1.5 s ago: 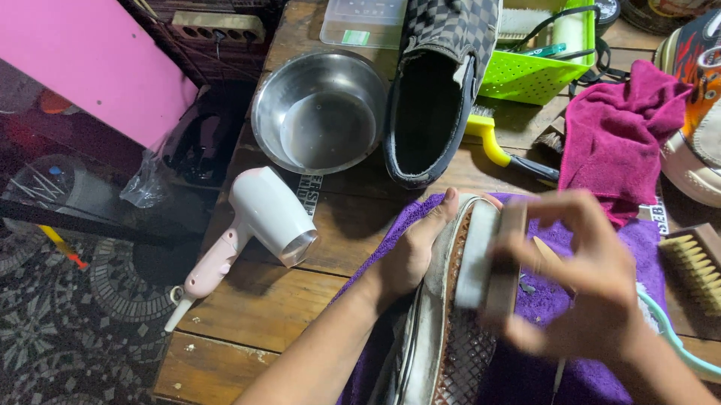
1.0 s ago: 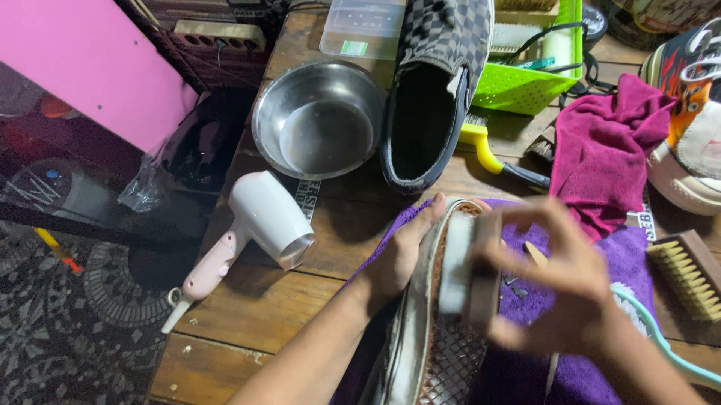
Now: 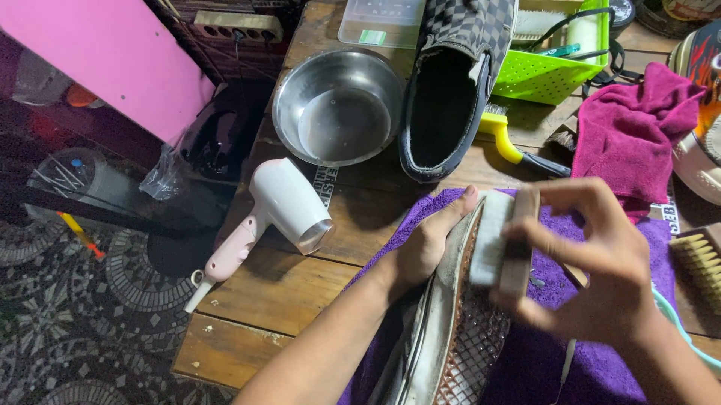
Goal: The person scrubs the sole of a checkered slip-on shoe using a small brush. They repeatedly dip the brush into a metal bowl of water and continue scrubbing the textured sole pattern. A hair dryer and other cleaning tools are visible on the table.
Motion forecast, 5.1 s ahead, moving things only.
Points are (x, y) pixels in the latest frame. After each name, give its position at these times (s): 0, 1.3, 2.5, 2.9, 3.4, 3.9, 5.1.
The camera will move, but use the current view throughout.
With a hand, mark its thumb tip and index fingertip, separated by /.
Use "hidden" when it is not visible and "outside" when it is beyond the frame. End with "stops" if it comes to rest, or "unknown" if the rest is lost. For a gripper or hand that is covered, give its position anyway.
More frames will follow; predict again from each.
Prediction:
checkered slip-on shoe with brown waffle sole: (460, 315) (455, 320) (452, 319) (450, 315) (444, 319) stops
wooden block brush with white bristles: (504, 245) (498, 295) (524, 280) (495, 312) (458, 362) (479, 299) (463, 333)
left hand: (477, 190)/(522, 214) (478, 191)/(525, 197) (468, 182)/(511, 185) (470, 179)/(516, 188) (481, 177)/(521, 214) (473, 175)/(511, 201) (467, 172)/(508, 201)
right hand: (493, 293)/(501, 237) (503, 311)/(506, 268) (516, 331)/(520, 272) (489, 349)/(497, 296) (455, 370)/(476, 316) (461, 364)/(479, 297) (454, 379)/(463, 339)

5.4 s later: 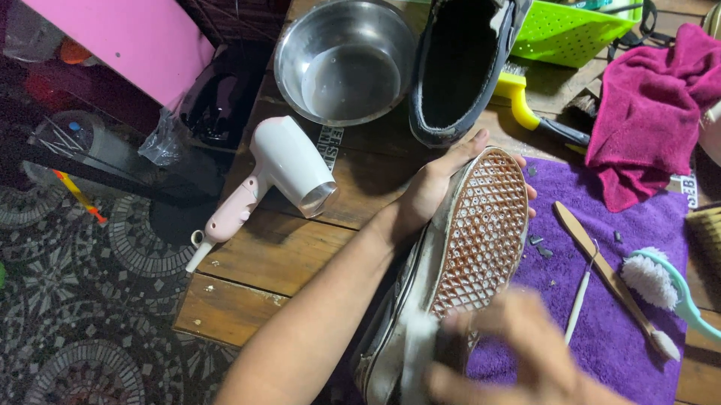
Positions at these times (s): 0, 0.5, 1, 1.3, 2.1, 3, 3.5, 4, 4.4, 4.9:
wooden block brush with white bristles: (434, 358) (462, 304) (527, 206) (540, 204) (503, 287) (519, 211) (528, 241) (503, 266) (519, 235) (513, 280)
left hand: (486, 134)/(526, 168) (487, 134)/(530, 167) (493, 139)/(534, 172) (499, 139)/(542, 176) (495, 144)/(539, 168) (494, 145)/(542, 167) (495, 145)/(541, 165) (489, 146)/(538, 163) (479, 137)/(538, 151) (478, 135)/(534, 145)
right hand: (439, 351)/(478, 350) (459, 336)/(464, 293) (500, 250)/(518, 200) (513, 257)/(594, 135) (490, 330)/(514, 222) (502, 266)/(532, 172) (512, 291)/(536, 193) (484, 326)/(501, 236) (497, 293)/(521, 220) (490, 333)/(515, 266)

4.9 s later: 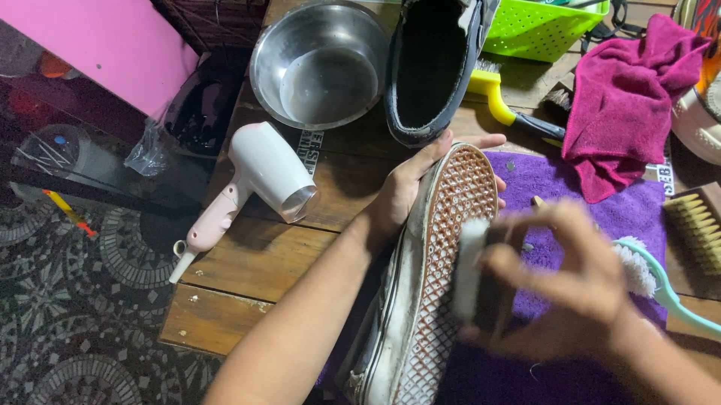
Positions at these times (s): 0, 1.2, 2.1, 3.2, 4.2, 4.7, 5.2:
wooden block brush with white bristles: (487, 277) (475, 248) (471, 238) (466, 251) (470, 282) (466, 278) (593, 182)
left hand: (449, 135)/(506, 143) (446, 136)/(510, 148) (454, 142)/(515, 154) (457, 143)/(503, 166) (462, 145)/(514, 158) (459, 148)/(513, 163) (472, 147)/(518, 165)
right hand: (468, 330)/(488, 263) (442, 310)/(477, 239) (443, 306)/(475, 225) (455, 307)/(475, 223) (462, 330)/(487, 242) (457, 332)/(472, 249) (630, 208)/(588, 147)

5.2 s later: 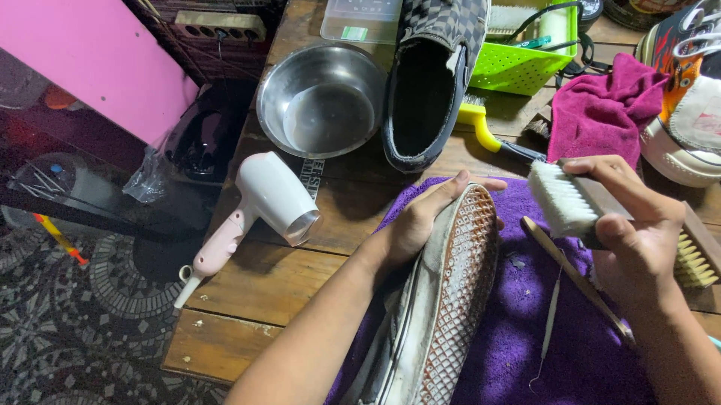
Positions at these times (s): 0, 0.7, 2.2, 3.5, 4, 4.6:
checkered slip-on shoe with brown waffle sole: (442, 306) (436, 308) (470, 280) (468, 307) (459, 311) (454, 310)
wooden block brush with white bristles: (575, 202) (497, 279) (331, 115) (319, 119) (330, 123) (349, 121)
left hand: (464, 173)/(507, 188) (474, 187)/(510, 193) (493, 204)/(509, 213) (489, 210)/(512, 206) (483, 216)/(508, 200) (495, 218)/(517, 191)
right hand: (608, 226)/(569, 171) (478, 335)/(489, 254) (340, 148)/(304, 98) (327, 152)/(286, 109) (336, 150)/(297, 110) (343, 175)/(331, 101)

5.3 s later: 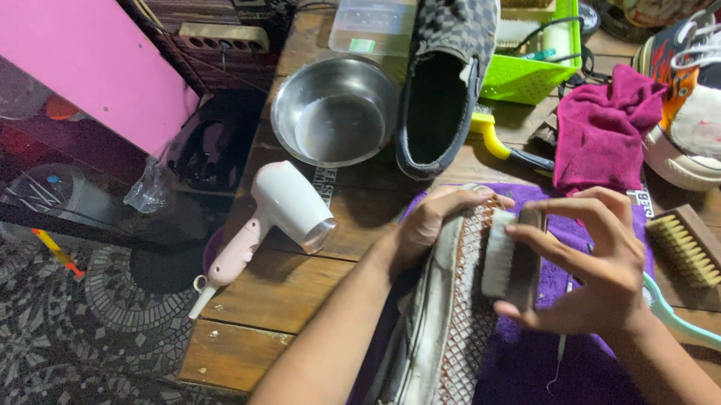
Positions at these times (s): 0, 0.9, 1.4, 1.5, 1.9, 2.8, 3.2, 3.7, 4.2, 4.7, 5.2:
wooden block brush with white bristles: (511, 256) (491, 298) (484, 311) (489, 254) (489, 256) (498, 295) (498, 310) (489, 269) (502, 227) (505, 245) (493, 297)
left hand: (488, 196)/(512, 205) (483, 191)/(511, 204) (486, 198)/(510, 212) (482, 193)/(506, 207) (483, 191)/(507, 214) (478, 176)/(507, 212) stops
right hand: (496, 308)/(511, 226) (467, 315)/(482, 255) (454, 314)/(470, 257) (473, 319)/(468, 232) (477, 327)/(474, 241) (480, 337)/(488, 254) (480, 357)/(485, 271) (471, 328)/(477, 248) (475, 280)/(496, 210) (477, 301)/(499, 227) (475, 321)/(491, 261)

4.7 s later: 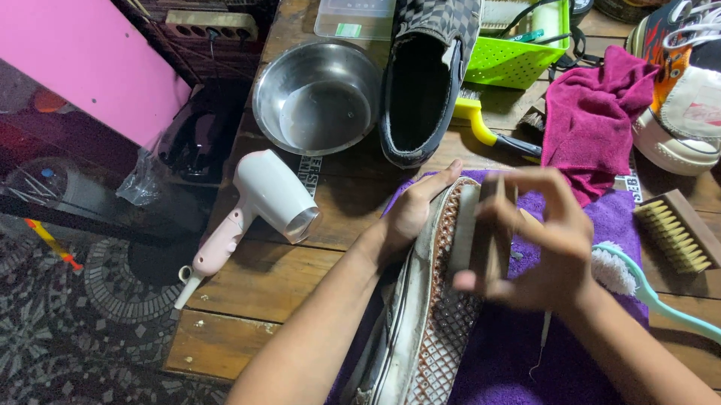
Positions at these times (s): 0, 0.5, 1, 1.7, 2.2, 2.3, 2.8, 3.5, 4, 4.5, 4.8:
wooden block brush with white bristles: (482, 234) (469, 286) (487, 226) (501, 244) (493, 272) (499, 246) (466, 305) (463, 303) (474, 225) (464, 271) (467, 265)
left hand: (460, 163)/(493, 192) (456, 165)/(484, 202) (460, 165)/(495, 194) (470, 184)/(486, 198) (464, 184)/(490, 200) (466, 182)/(492, 198) (473, 181)/(493, 198) (471, 179)/(495, 201) (443, 148)/(470, 173) (461, 168)/(487, 196) (458, 165)/(474, 204)
right hand: (454, 290)/(476, 216) (451, 310)/(466, 249) (482, 284)/(488, 202) (496, 292)/(491, 234) (493, 320)/(479, 262) (494, 292)/(490, 232) (464, 312)/(458, 270) (473, 350)/(441, 278) (470, 286)/(462, 208) (470, 335)/(447, 253) (474, 313)/(462, 235)

